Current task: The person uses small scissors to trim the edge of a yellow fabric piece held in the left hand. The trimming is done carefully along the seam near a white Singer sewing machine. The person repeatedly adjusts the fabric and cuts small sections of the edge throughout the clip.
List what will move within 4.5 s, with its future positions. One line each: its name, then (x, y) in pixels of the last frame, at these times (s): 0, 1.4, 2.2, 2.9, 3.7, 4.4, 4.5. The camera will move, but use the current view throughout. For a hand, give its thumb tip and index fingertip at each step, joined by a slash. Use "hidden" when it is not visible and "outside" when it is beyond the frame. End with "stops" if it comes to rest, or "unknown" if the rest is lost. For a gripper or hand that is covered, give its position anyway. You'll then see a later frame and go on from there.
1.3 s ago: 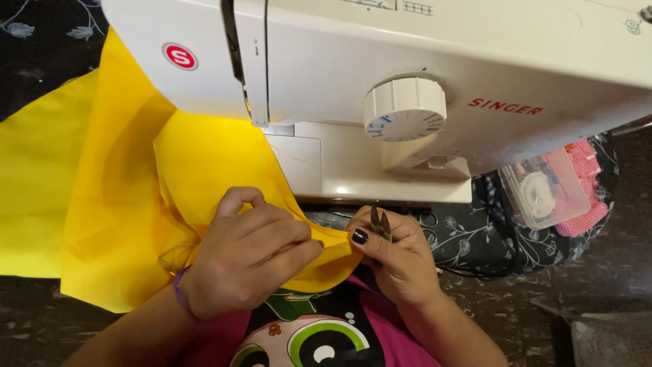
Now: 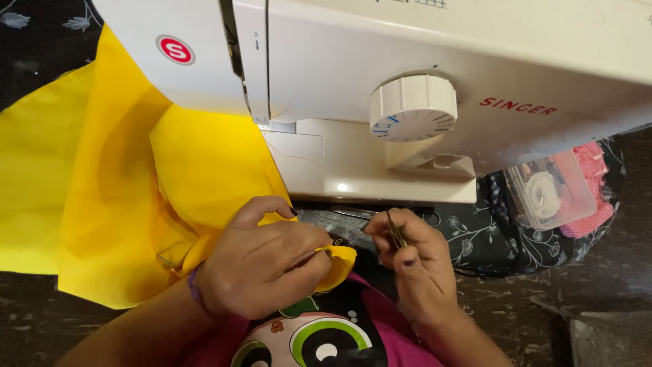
small thread snips: (396, 233) (343, 335) (384, 276) (364, 270) stops
left hand: (320, 251)/(317, 262) (334, 268)/(342, 252) (342, 249)/(347, 238) (341, 247)/(346, 244) (344, 249)/(349, 240) (339, 247)/(339, 223) (339, 249)/(340, 225)
right hand: (411, 253)/(367, 232) (348, 299)/(350, 290) (382, 287)/(356, 286) (363, 280)/(347, 293) (363, 272)/(352, 292) (361, 278)/(353, 298) (360, 277)/(353, 297)

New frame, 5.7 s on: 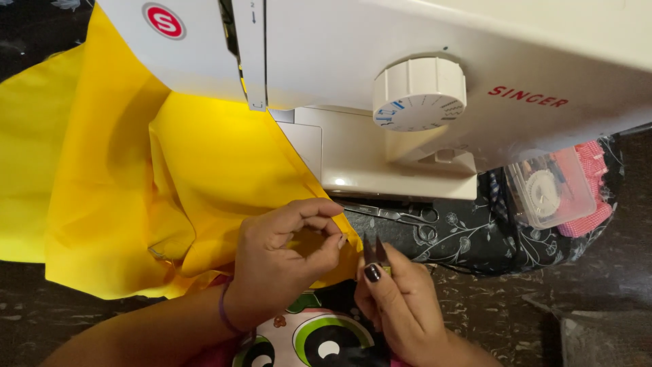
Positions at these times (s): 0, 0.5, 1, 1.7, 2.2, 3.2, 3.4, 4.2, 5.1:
small thread snips: (376, 257) (366, 254) (399, 239) (394, 235) (398, 237) (396, 243) (402, 236) (394, 215) (387, 232)
left hand: (339, 234)/(339, 211) (338, 233)/(340, 211) (340, 236)/(342, 216) (341, 239)/(342, 214) (343, 229)/(352, 213) (343, 223)/(339, 223) (333, 219)/(337, 216) (332, 245)/(340, 237) (344, 245)/(331, 262)
right hand: (372, 265)/(364, 288) (364, 263)/(356, 284) (394, 251)/(374, 268) (372, 235)/(362, 224) (377, 243)/(362, 243) (370, 237)/(360, 233) (372, 235)/(364, 235) (364, 227)/(361, 231) (354, 239)/(349, 241)

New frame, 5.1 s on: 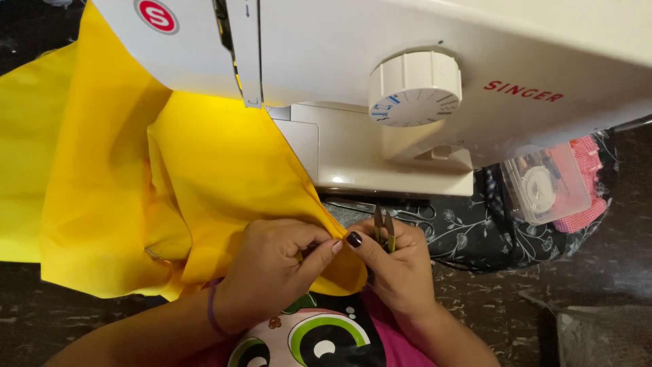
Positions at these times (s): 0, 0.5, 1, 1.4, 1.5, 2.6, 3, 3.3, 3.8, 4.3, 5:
small thread snips: (384, 229) (379, 227) (373, 214) (376, 218) (386, 239) (363, 259) (361, 259) (360, 257) (359, 258) (355, 252) (357, 253)
left hand: (341, 242)/(328, 259) (333, 243)/(301, 269) (336, 237)/(333, 248) (336, 233)/(333, 245) (335, 230)/(326, 249) (337, 234)/(326, 253) (336, 236)/(323, 255) (337, 236)/(330, 250) (336, 238)/(328, 254) (334, 237)/(319, 260) (336, 239)/(310, 264)
right hand: (351, 236)/(346, 238) (350, 233)/(341, 238) (351, 227)/(346, 234) (369, 231)/(355, 235) (399, 247)/(363, 260) (377, 264)/(361, 290) (373, 261)/(360, 289) (372, 260)/(358, 287) (365, 263)/(361, 285) (363, 259)/(353, 276) (366, 256)/(358, 279)

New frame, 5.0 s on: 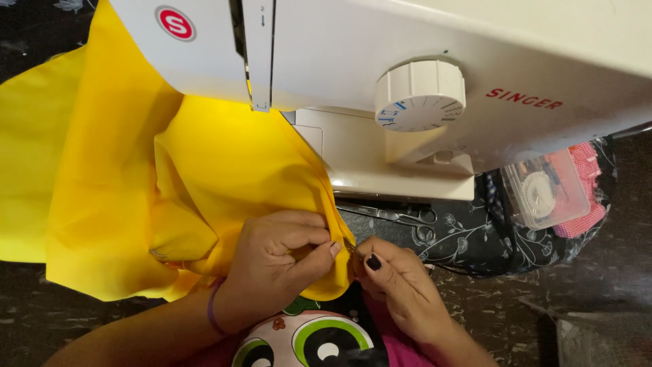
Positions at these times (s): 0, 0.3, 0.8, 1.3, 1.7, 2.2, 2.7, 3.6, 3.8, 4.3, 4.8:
small thread snips: (361, 255) (361, 255) (369, 249) (363, 257) (362, 254) (362, 254) (364, 255) (363, 253) (394, 254) (375, 224) (376, 217)
left hand: (341, 240)/(315, 264) (343, 242)/(317, 266) (342, 243)/(321, 265) (341, 242)/(332, 261) (340, 241)/(326, 263) (339, 239)/(330, 259) (339, 240)/(331, 260) (341, 240)/(331, 258) (343, 241)/(327, 264) (348, 246)/(335, 260) (345, 244)/(343, 253)
right hand: (369, 258)/(361, 280) (369, 259)/(362, 281) (378, 254)/(369, 276) (375, 261)/(358, 283) (371, 259)/(367, 284) (371, 258)/(363, 283) (374, 259)/(368, 285) (373, 257)/(366, 282) (380, 262)/(374, 260) (351, 234)/(346, 234) (354, 229)/(347, 231)

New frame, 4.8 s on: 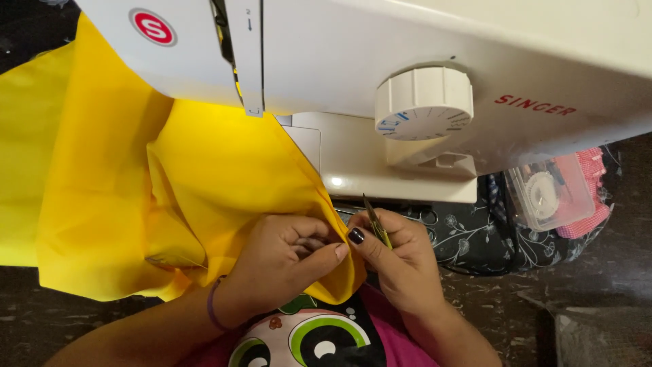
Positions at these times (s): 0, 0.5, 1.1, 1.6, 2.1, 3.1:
small thread snips: (376, 222) (375, 223) (377, 222) (361, 262) (377, 227) (374, 211)
left hand: (344, 249)/(342, 258) (342, 244)/(341, 258) (336, 244)/(332, 262) (340, 238)/(331, 258) (342, 244)/(335, 260) (340, 235)/(326, 260)
right hand: (353, 235)/(347, 236) (355, 234)/(349, 229) (359, 237)/(352, 231) (371, 272)/(355, 276) (350, 234)/(348, 240) (354, 224)/(349, 233)

